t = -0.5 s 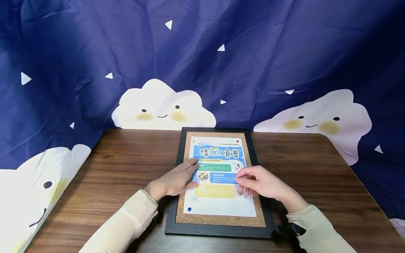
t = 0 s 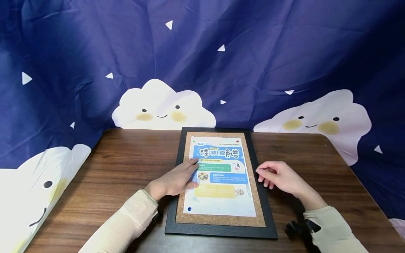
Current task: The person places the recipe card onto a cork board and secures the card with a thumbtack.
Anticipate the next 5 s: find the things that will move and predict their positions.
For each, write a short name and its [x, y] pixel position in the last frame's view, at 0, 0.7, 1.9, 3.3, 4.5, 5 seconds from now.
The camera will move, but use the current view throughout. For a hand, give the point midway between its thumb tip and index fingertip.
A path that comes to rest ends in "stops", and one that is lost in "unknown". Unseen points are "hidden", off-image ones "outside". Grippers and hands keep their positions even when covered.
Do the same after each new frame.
small thumbtack: hidden [278, 163] [278, 163] [265, 188] [250, 211] [249, 211]
right hand: [261, 172] [282, 160] [283, 164] [271, 189] [256, 213] [255, 212]

